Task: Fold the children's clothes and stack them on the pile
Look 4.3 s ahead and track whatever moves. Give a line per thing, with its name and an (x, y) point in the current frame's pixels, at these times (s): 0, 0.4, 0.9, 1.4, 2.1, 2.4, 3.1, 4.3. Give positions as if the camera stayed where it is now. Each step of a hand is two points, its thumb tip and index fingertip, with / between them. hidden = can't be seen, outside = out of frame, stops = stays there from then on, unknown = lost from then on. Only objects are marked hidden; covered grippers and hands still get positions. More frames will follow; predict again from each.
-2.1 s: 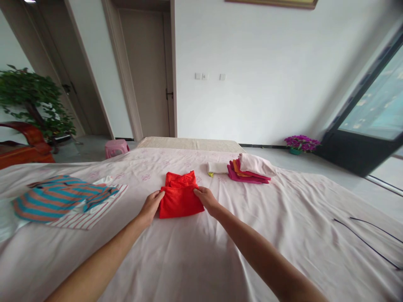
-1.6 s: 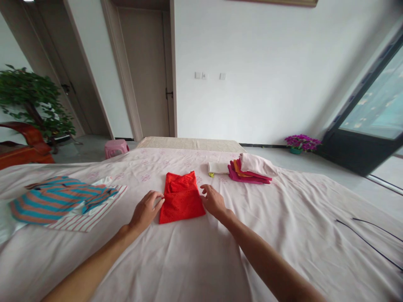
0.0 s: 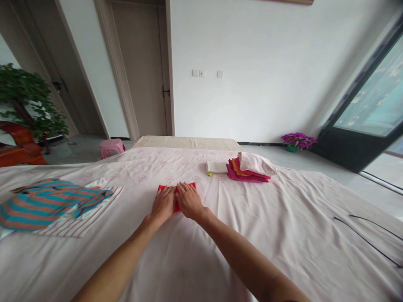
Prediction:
red children's garment: (177, 198) (179, 201) (178, 202) (179, 203) (215, 161) (218, 163) (219, 166) (219, 167)
teal and orange striped T-shirt: (49, 202) (49, 202) (49, 202) (49, 202) (49, 202) (49, 202) (49, 202) (39, 204)
left hand: (174, 193)/(177, 187) (173, 198)/(172, 189) (162, 194)/(159, 187) (157, 192)/(155, 186) (157, 194)/(156, 187) (158, 194)/(156, 187) (158, 194)/(157, 187) (77, 191)/(77, 196)
right hand: (180, 192)/(179, 182) (186, 197)/(184, 189) (172, 190)/(174, 184) (175, 197)/(177, 195) (217, 160)/(218, 161) (220, 164)/(222, 164) (219, 169)/(220, 168) (204, 203)/(201, 194)

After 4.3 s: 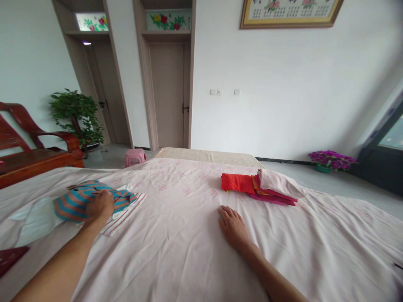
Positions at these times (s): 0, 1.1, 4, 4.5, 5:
teal and orange striped T-shirt: (90, 200) (186, 215) (180, 172) (184, 197) (186, 215)
left hand: (112, 193)/(111, 197) (165, 214)/(162, 206) (138, 139)/(136, 134) unknown
right hand: (222, 219)/(219, 210) (229, 214)/(228, 201) (217, 146)/(216, 150) unknown

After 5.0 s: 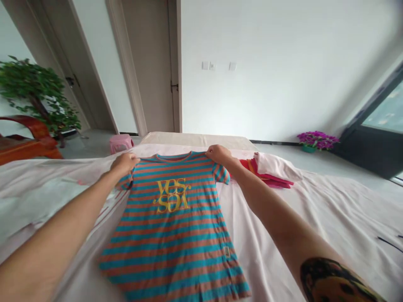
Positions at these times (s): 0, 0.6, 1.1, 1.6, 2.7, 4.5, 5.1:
teal and orange striped T-shirt: (174, 216) (178, 213) (177, 212) (174, 214) (177, 213) (176, 216) (186, 212)
left hand: (144, 158)/(138, 162) (166, 182)/(163, 175) (144, 199)/(141, 189) (117, 251)/(124, 227) (157, 186)/(159, 181) (120, 242)/(120, 243) (162, 237)/(166, 237)
right hand: (207, 153)/(209, 155) (189, 182)/(190, 172) (201, 188)/(205, 178) (192, 219)/(193, 201) (199, 192)/(203, 181) (179, 174)/(182, 174) (184, 161)/(183, 162)

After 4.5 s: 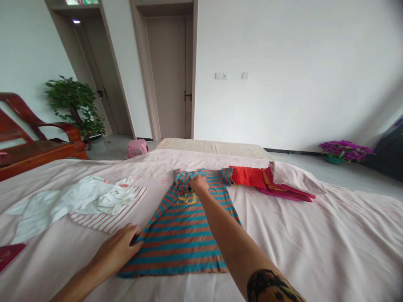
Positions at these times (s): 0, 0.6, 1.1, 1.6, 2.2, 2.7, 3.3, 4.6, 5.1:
teal and orange striped T-shirt: (189, 220) (199, 216) (201, 217) (205, 216) (205, 217) (201, 218) (203, 222) (194, 215) (194, 216)
left hand: (139, 239)/(138, 240) (177, 238)/(181, 239) (195, 224)/(199, 213) (201, 240)/(205, 217) (199, 233)/(201, 215) (184, 215)/(185, 204) (192, 232)/(200, 222) (199, 256)/(197, 261) (198, 256)/(193, 262)
right hand: (192, 179)/(195, 179) (198, 167)/(196, 167) (204, 173)/(205, 169) (195, 182)/(196, 175) (226, 175)/(230, 173) (196, 173)/(195, 169) (235, 227)/(226, 217) (196, 177)/(195, 178) (193, 177)/(190, 176)

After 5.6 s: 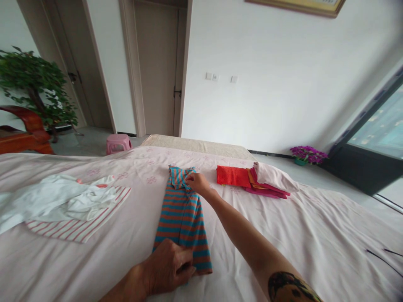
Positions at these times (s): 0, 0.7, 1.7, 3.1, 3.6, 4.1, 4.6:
teal and orange striped T-shirt: (183, 216) (182, 217) (181, 214) (183, 218) (182, 221) (182, 224) (180, 205)
left hand: (191, 269)/(186, 272) (193, 275)/(187, 277) (168, 167)/(170, 162) (145, 244)/(164, 242) (154, 247)/(163, 248) (155, 244)/(160, 243) (172, 198)/(169, 202)

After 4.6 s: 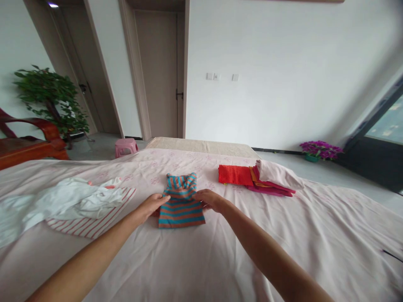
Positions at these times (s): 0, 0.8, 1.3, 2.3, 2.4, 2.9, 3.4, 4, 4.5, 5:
teal and orange striped T-shirt: (181, 204) (183, 192) (182, 193) (174, 213) (177, 206) (179, 211) (174, 210) (172, 210) (171, 212) (179, 209)
left hand: (173, 197)/(170, 202) (166, 175)/(165, 172) (178, 187)/(176, 179) (157, 208)/(161, 205) (158, 197)/(163, 191) (174, 206)/(175, 196) (146, 210)/(147, 215) (160, 207)/(160, 214) (161, 207)/(164, 197) (163, 206)/(160, 199)
right hand: (191, 198)/(191, 200) (199, 176)/(198, 171) (187, 185)/(188, 176) (197, 212)/(185, 202) (194, 195)/(187, 187) (185, 204)/(184, 193) (180, 198)/(179, 195) (176, 198)/(176, 200) (175, 198)/(172, 189) (191, 193)/(190, 187)

